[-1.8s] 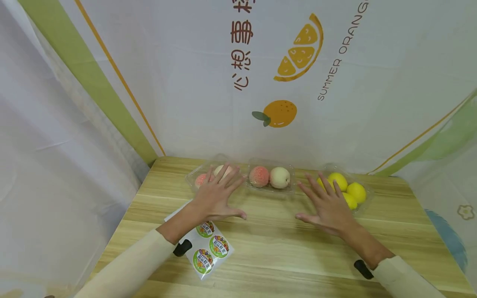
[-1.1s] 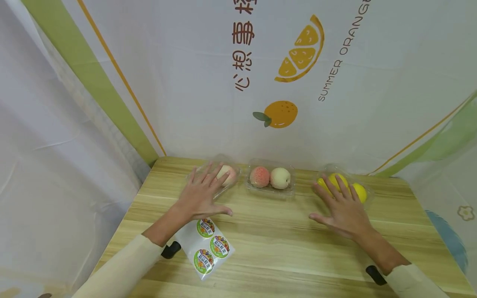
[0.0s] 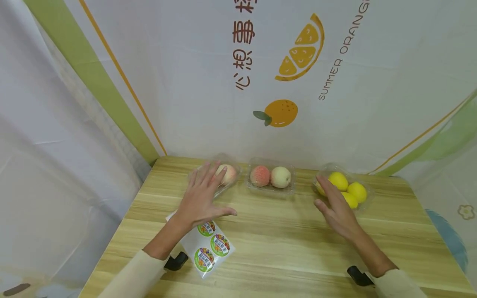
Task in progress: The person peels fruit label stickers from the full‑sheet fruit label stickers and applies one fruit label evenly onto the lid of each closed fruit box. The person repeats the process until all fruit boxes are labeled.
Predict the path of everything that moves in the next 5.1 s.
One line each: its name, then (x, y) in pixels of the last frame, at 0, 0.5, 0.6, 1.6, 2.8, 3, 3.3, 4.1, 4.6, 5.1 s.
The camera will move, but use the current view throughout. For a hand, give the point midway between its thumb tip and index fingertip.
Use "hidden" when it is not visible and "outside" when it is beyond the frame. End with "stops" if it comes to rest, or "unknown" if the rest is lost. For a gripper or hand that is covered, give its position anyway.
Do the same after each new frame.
clear plastic box of two peaches: (271, 177) (271, 177) (271, 177) (271, 177) (271, 178) (271, 180) (272, 184) (273, 193) (274, 198) (273, 203)
left hand: (227, 189) (245, 190) (246, 190) (244, 183) (244, 186) (244, 186) (243, 187) (243, 196) (242, 201) (241, 205)
right hand: (312, 188) (307, 185) (306, 186) (293, 182) (293, 185) (294, 186) (295, 189) (297, 198) (298, 204) (298, 210)

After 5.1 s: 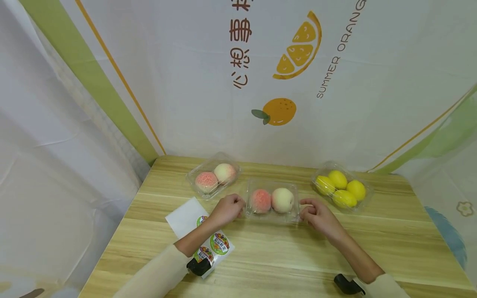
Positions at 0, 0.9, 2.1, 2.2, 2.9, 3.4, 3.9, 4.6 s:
left hand: (241, 204) (239, 210) (196, 211) (190, 211) (185, 215) (186, 219) (187, 222) (189, 223)
right hand: (297, 208) (297, 214) (299, 212) (296, 214) (273, 233) (266, 235) (265, 234) (274, 227)

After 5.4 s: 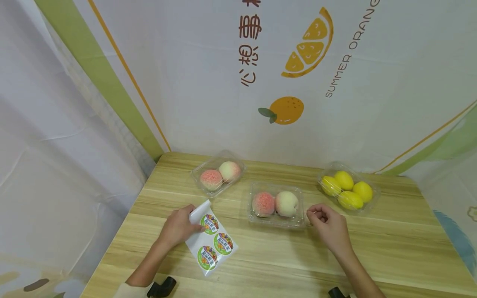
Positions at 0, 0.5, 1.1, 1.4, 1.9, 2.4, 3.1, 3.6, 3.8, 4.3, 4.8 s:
white sheet of fruit labels: (204, 236) (205, 236) (212, 233) (217, 231) (224, 227) (230, 226) (246, 221) (255, 222) (257, 222) (260, 226) (261, 229)
round colorful fruit label sticker: (210, 223) (211, 224) (217, 221) (220, 218) (228, 217) (235, 216) (253, 211) (263, 213) (265, 214) (271, 218) (274, 221)
left hand: (197, 223) (198, 223) (205, 220) (210, 219) (219, 217) (225, 218) (243, 214) (253, 215) (255, 216) (261, 219) (262, 219)
right hand: (305, 213) (304, 214) (303, 215) (302, 215) (302, 216) (301, 215) (301, 216) (305, 211) (301, 207) (272, 212) (265, 213)

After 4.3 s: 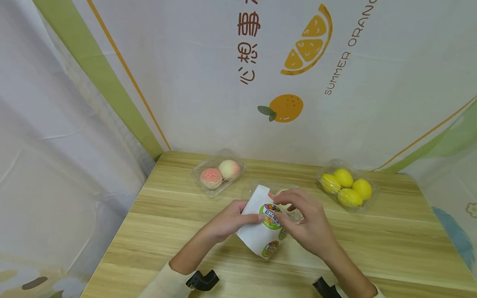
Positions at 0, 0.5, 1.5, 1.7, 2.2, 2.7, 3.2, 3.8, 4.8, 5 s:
left hand: (261, 217) (262, 217) (259, 210) (260, 210) (261, 210) (261, 211) (259, 210) (258, 210) (254, 207) (253, 207)

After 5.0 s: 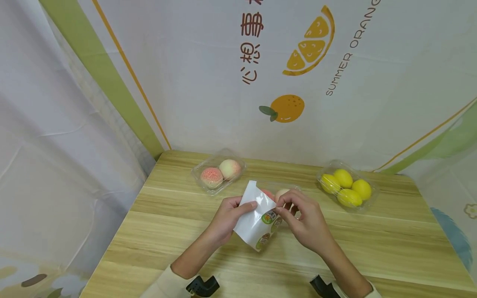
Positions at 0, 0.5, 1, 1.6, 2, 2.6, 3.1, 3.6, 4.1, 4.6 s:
white sheet of fruit labels: (256, 218) (253, 218) (251, 219) (246, 221) (239, 224) (227, 233) (222, 236) (216, 234) (207, 228) (204, 228)
round colorful fruit label sticker: (271, 216) (271, 216) (271, 214) (270, 212) (273, 211) (274, 212) (275, 212) (275, 212) (278, 210) (281, 207)
left hand: (254, 206) (252, 206) (248, 206) (244, 208) (233, 212) (218, 219) (209, 216) (194, 212) (182, 206) (177, 200)
right hand: (274, 210) (274, 209) (275, 208) (276, 208) (280, 208) (279, 208) (281, 209) (281, 209) (284, 207) (285, 203)

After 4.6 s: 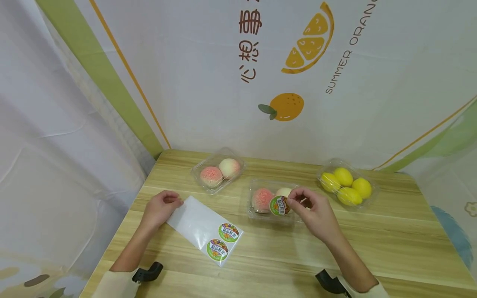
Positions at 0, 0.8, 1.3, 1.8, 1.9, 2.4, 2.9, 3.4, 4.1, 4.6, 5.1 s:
round colorful fruit label sticker: (280, 206) (283, 202) (279, 202) (279, 203) (279, 202) (280, 203) (278, 195) stops
left hand: (176, 200) (231, 193) (264, 196) (271, 197) (272, 198) (272, 198) (269, 191) (268, 189) (266, 191) (265, 193) (264, 195)

